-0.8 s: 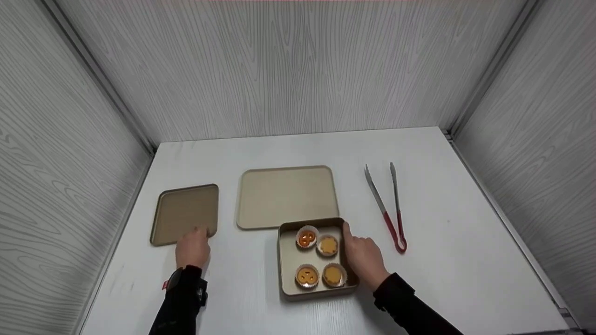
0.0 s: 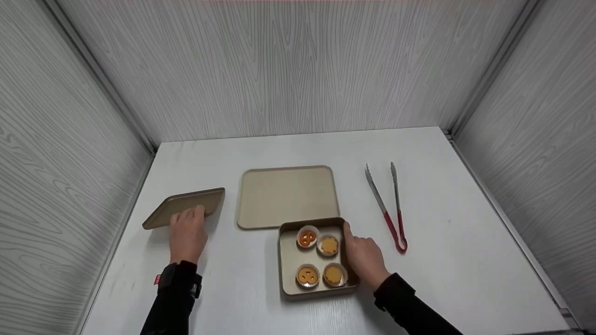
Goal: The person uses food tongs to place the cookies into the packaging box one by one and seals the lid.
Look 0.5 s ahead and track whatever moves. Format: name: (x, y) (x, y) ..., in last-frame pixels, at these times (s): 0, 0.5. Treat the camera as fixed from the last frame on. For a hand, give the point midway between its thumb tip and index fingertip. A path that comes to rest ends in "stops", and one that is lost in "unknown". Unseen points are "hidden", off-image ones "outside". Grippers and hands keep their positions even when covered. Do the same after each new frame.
square gold tin lid: (184, 207) (197, 207)
left hand: (196, 213) (208, 195)

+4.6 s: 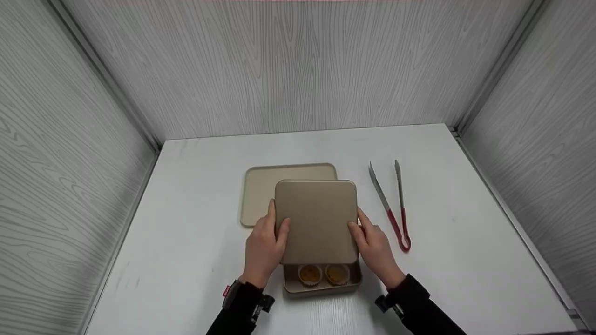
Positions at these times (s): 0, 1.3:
square gold tin lid: (317, 221) (318, 245)
left hand: (276, 206) (281, 231)
right hand: (348, 210) (345, 227)

